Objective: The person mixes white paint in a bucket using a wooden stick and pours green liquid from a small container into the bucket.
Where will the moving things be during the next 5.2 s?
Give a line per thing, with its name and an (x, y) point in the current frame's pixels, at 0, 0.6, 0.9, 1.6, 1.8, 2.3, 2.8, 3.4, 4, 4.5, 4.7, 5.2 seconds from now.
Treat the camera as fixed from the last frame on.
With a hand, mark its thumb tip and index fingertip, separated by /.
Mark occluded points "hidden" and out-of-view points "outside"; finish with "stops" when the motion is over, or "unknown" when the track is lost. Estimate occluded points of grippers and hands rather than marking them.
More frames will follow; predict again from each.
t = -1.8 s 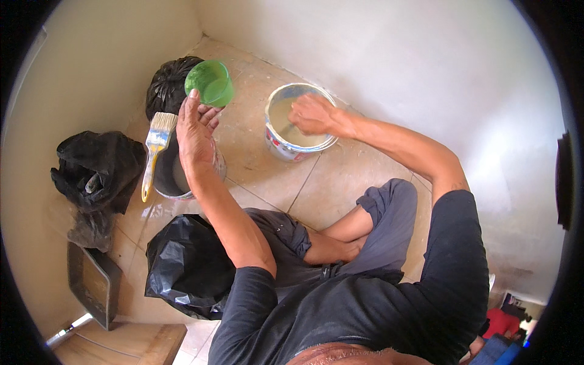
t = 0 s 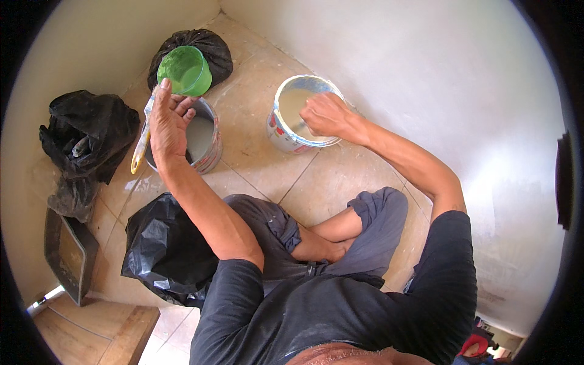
green plastic cup: (184, 72) (187, 71) (186, 70) (185, 73) (187, 72) (205, 85) (205, 87) (205, 89) (196, 72) (192, 73) (185, 84) (191, 131)
wooden stirring stick: (300, 124) (299, 117) (324, 110) (314, 114) (312, 115) (305, 117) (317, 124) (310, 112) (325, 109) (320, 129) (319, 103) (325, 117)
left hand: (162, 84)/(176, 82) (167, 81)/(178, 84) (164, 83)/(178, 82) (166, 79)/(179, 75) (166, 79)/(181, 76) (169, 83)/(179, 81) (172, 72)/(181, 74) (171, 76)/(176, 78) (173, 79)/(184, 79) (172, 83)/(180, 83) (168, 92)/(172, 93) (195, 131)/(166, 134)
right hand: (315, 118)/(318, 117) (315, 110)/(316, 107) (330, 99)/(332, 100) (315, 117)/(318, 117) (303, 102)/(309, 102) (318, 107)/(319, 106) (326, 115)/(333, 112) (328, 107)/(330, 107) (332, 98)/(333, 98) (330, 115)/(332, 115) (327, 100)/(328, 99) (330, 102)/(331, 103)

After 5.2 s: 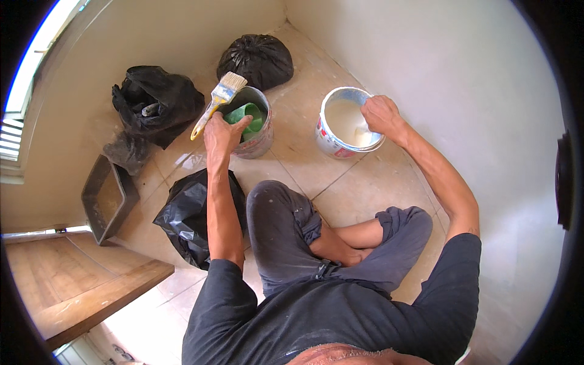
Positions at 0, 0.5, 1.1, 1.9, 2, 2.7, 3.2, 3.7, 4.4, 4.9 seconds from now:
green plastic cup: (245, 120) (252, 123) (256, 123) (242, 108) (237, 106) (273, 90) (318, 90) (324, 93) (338, 94) (324, 80)
wooden stirring stick: (364, 129) (364, 136) (360, 135) (359, 133) hidden hidden hidden hidden hidden (343, 127)
left hand: (249, 120)/(224, 118) (254, 124)/(239, 120) (262, 119)/(249, 121) (230, 106)/(236, 110) (226, 103)/(232, 108) (261, 88)/(261, 88) (317, 90)/(286, 73) (334, 98)/(301, 64) (344, 109)/(313, 64) (320, 81)/(281, 81)
right hand: (371, 116)/(371, 116) (370, 123)/(370, 125) (368, 123)/(369, 123) (366, 119)/(367, 119) (362, 111)/(362, 109) (360, 109)/(363, 110) (363, 121)/(364, 119) (349, 102)/(346, 97) (357, 107)/(359, 108) (355, 126)/(357, 125)

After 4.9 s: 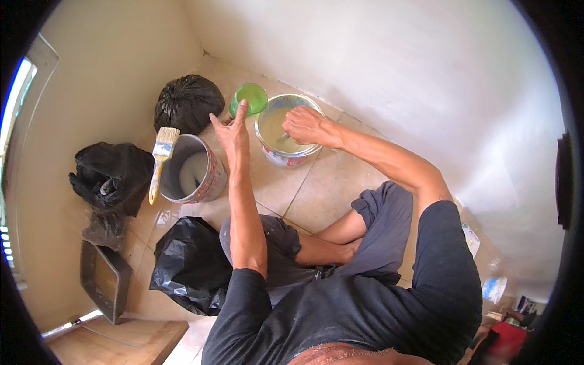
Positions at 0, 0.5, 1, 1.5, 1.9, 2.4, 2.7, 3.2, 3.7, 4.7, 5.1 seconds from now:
green plastic cup: (249, 99) (199, 106) (196, 104) (194, 106) (181, 112) (176, 115) stops
wooden stirring stick: (285, 137) (287, 117) (306, 125) (301, 143) (295, 130) (288, 115) (296, 147) (287, 142) (279, 137) (276, 130) (275, 128)
left hand: (244, 103)/(211, 116) (184, 117)/(193, 115) (181, 116)/(191, 111) (177, 119)/(189, 114) (166, 125)/(177, 119) (162, 128)/(172, 123) stops
right hand: (295, 131)/(297, 129) (295, 115)/(297, 112) (310, 116)/(312, 114) (306, 131)/(308, 129) (292, 123)/(295, 121) (299, 114)/(302, 112) (299, 134)/(303, 132) (289, 112)/(294, 109) (290, 128)/(294, 125) (301, 114)/(304, 112) (287, 121)/(290, 118)

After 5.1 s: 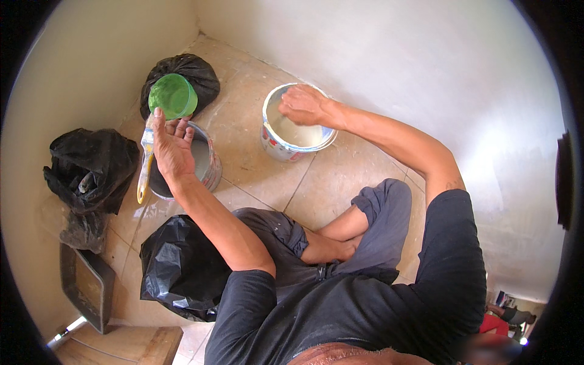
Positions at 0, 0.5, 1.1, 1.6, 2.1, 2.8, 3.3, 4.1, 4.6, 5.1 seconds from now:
wooden stirring stick: (280, 119) (295, 140) (291, 138) (299, 136) (305, 134) (284, 134) (289, 137) (296, 110) (288, 105) (312, 112)
right hand: (293, 112)/(297, 109) (298, 124)/(302, 122) (296, 126)/(299, 123) (304, 129)/(307, 128) (309, 122)/(312, 121) (292, 124)/(296, 121) (299, 125)/(302, 123) (302, 103)/(305, 103) (298, 99)/(302, 98) (336, 98)/(338, 94)

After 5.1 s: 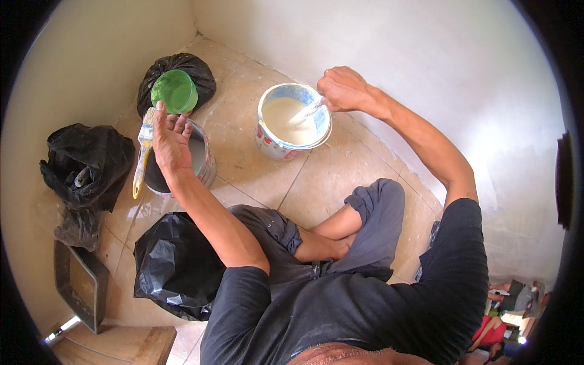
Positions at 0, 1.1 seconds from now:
green plastic cup: (174, 92) (176, 157)
wooden stirring stick: (308, 111) (298, 135)
left hand: (159, 106)/(169, 100) (182, 154)/(156, 158)
right hand: (331, 98)/(333, 93) (307, 118)/(307, 116)

